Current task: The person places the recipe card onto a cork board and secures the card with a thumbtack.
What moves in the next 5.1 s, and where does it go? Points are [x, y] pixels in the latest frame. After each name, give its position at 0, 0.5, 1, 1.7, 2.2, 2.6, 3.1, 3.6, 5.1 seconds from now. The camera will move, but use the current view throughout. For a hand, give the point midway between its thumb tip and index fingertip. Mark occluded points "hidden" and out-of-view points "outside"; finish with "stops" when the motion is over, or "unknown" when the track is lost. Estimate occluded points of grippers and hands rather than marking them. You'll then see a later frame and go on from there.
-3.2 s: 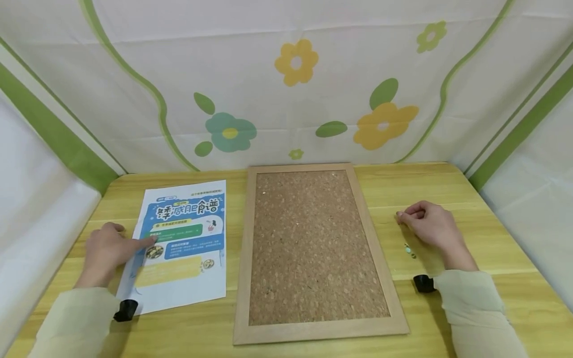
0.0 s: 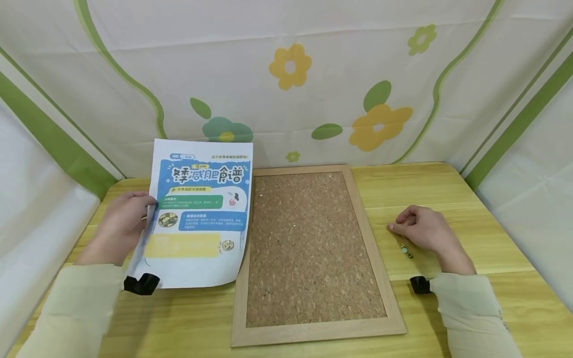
blue and white recipe card: [196, 212] [209, 213] [225, 223] [249, 233] stops
left hand: [151, 195] [162, 197] [182, 204] [206, 212] [207, 210] [209, 210] [207, 211] stops
right hand: [397, 227] [397, 227] [397, 228] [397, 227] [374, 216] [368, 216] [359, 218] [353, 216] [348, 231]

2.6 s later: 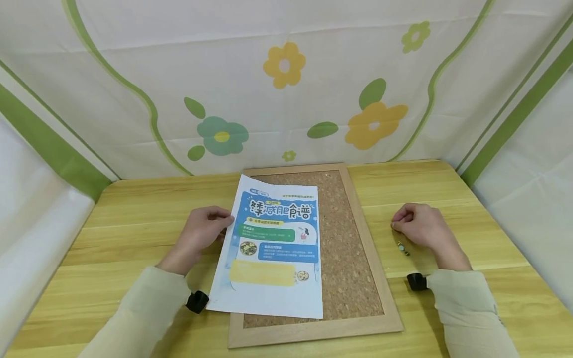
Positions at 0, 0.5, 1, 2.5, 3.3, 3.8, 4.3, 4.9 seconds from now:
right hand: [396, 225] [386, 227] [380, 225] [375, 241] stops

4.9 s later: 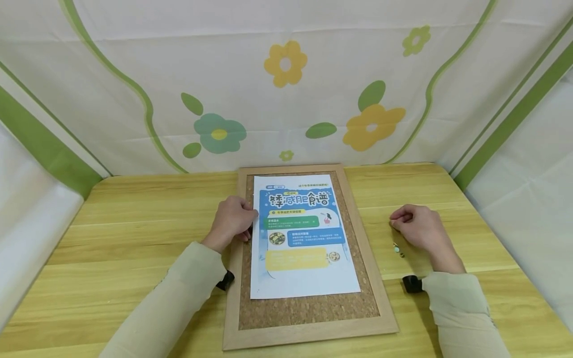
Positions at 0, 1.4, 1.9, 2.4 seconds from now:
pink thumbtack: hidden [391, 221] [365, 208] [337, 183]
left hand: [252, 218] [287, 221] [291, 232] [290, 234]
right hand: [394, 221] [394, 221] [366, 208] [338, 182]

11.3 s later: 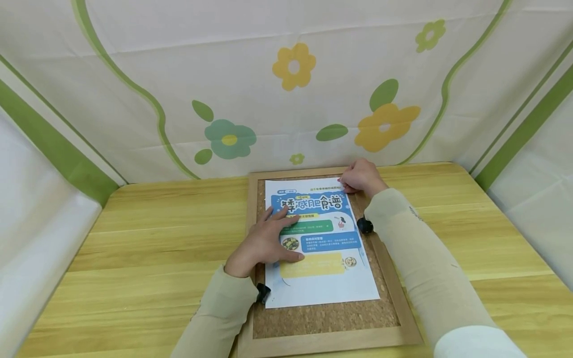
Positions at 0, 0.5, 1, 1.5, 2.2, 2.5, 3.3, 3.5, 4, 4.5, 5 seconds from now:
light blue thumbtack: hidden hidden hidden [416, 255] [414, 253] [414, 250] [410, 249] [411, 248] [412, 245] [415, 239] [418, 232]
right hand: [345, 183] [345, 182] [350, 190] [398, 225] [416, 253] [415, 252] [414, 251] [414, 251] [415, 248] [416, 240] [417, 231]

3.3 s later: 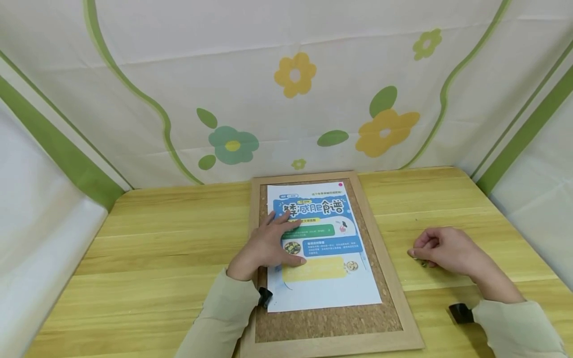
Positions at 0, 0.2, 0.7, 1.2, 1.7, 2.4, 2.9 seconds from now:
light blue thumbtack: [412, 253] [412, 252] [413, 249] [417, 242] [419, 235] [408, 232] hidden
right hand: [415, 254] [416, 254] [416, 251] [418, 244] [419, 235] [406, 232] unknown

